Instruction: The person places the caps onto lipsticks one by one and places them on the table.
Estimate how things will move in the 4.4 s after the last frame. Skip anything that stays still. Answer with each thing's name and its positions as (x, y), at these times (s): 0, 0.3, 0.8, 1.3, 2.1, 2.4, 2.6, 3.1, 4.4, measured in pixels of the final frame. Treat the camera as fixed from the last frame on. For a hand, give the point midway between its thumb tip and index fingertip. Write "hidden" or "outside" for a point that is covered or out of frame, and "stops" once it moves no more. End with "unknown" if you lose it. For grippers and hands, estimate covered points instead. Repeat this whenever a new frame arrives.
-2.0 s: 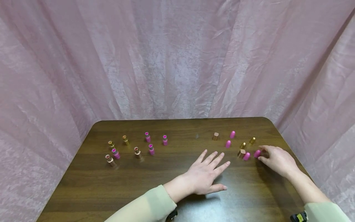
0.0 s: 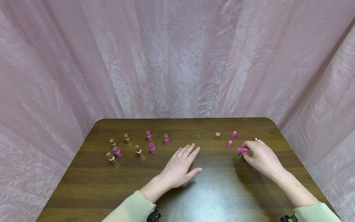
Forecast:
pink lipstick cap: (242, 150) (233, 151) (217, 154) (209, 155) (212, 156) (215, 158) (217, 158) (217, 161) (212, 159)
pink lipstick tube: (166, 140) (166, 140) (166, 140) (166, 138) (174, 139) (181, 158) (178, 164) (178, 166) (174, 162)
left hand: (198, 157) (176, 145) (161, 135) (166, 138) (172, 142) (179, 160) (177, 166) (177, 168) (174, 163)
right hand: (240, 152) (231, 153) (214, 154) (207, 156) (209, 157) (212, 158) (213, 159) (214, 161) (210, 159)

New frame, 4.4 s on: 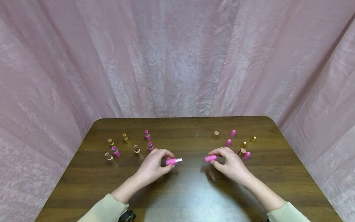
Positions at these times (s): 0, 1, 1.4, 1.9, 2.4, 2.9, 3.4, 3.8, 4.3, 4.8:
pink lipstick cap: (211, 158) (203, 156) (199, 157) (196, 158) (194, 158) (194, 159) (194, 160) (194, 160) (193, 158) (191, 147)
pink lipstick tube: (172, 162) (179, 158) (181, 157) (182, 158) (183, 159) (183, 159) (184, 160) (184, 161) (186, 160) (188, 152)
left hand: (172, 162) (179, 159) (181, 158) (182, 159) (182, 161) (183, 160) (184, 161) (183, 161) (185, 161) (188, 153)
right hand: (208, 158) (201, 156) (197, 157) (194, 158) (191, 158) (191, 159) (191, 160) (190, 160) (191, 158) (200, 155)

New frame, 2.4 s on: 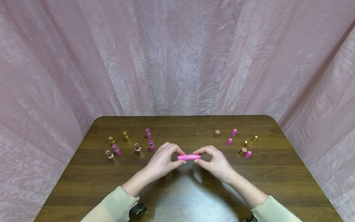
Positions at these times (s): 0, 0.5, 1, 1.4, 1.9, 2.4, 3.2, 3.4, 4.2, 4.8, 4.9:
pink lipstick cap: (195, 157) (195, 158) (195, 159) (195, 159) (194, 157) (192, 146) (194, 129) stops
pink lipstick tube: (184, 158) (184, 158) (185, 159) (185, 160) (187, 159) (189, 151) (194, 134) stops
left hand: (183, 159) (184, 159) (185, 160) (184, 160) (186, 160) (189, 152) (193, 133) (191, 132) (191, 130) (192, 124) (194, 126)
right hand: (192, 157) (192, 158) (192, 159) (191, 159) (192, 157) (201, 154) (207, 160) unknown

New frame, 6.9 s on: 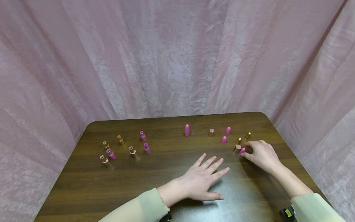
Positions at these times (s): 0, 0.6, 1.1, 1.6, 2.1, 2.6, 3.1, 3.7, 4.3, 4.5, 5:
pink lipstick cap: (242, 151) (243, 150) (243, 153) (216, 157) (202, 158) (201, 159) (202, 158) (203, 160) (210, 157) stops
pink lipstick tube: (147, 149) (147, 149) (147, 149) (147, 149) (147, 149) (147, 149) (147, 149) (147, 147) (153, 148) (160, 153) (168, 160)
left hand: (225, 181) (230, 182) (218, 179) (191, 173) unknown
right hand: (240, 150) (239, 151) (239, 153) (213, 157) (199, 159) (198, 159) (200, 158) (201, 161) (208, 157) stops

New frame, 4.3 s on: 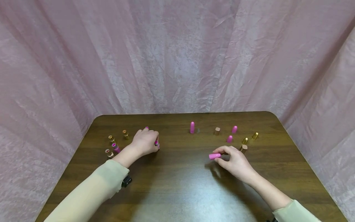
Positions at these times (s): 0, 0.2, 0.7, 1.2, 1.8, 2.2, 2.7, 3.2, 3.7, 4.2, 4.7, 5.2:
pink lipstick cap: (215, 156) (216, 156) (217, 157) (216, 157) (217, 156) (217, 155) (213, 155) (202, 157) (197, 158) (195, 160) (194, 161) (194, 163)
pink lipstick tube: (157, 144) (165, 150) (172, 156) (173, 156) (174, 157) (174, 157) (174, 159) (180, 158) (182, 159) (184, 160) (184, 161) (184, 163)
left hand: (155, 145) (162, 149) (171, 157) (172, 158) (172, 158) (171, 159) (173, 160) (180, 160) (182, 161) (184, 161) (185, 162) (185, 163)
right hand: (212, 156) (213, 156) (214, 157) (213, 157) (214, 157) (215, 155) (210, 154) (201, 157) (195, 159) (193, 160) (193, 161) (192, 163)

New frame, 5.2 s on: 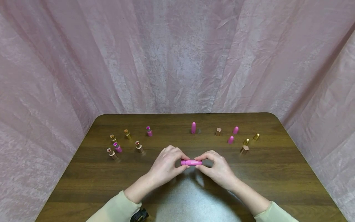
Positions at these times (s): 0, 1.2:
pink lipstick cap: (196, 163) (185, 132)
pink lipstick tube: (186, 163) (185, 137)
left hand: (187, 163) (184, 137)
right hand: (194, 163) (203, 157)

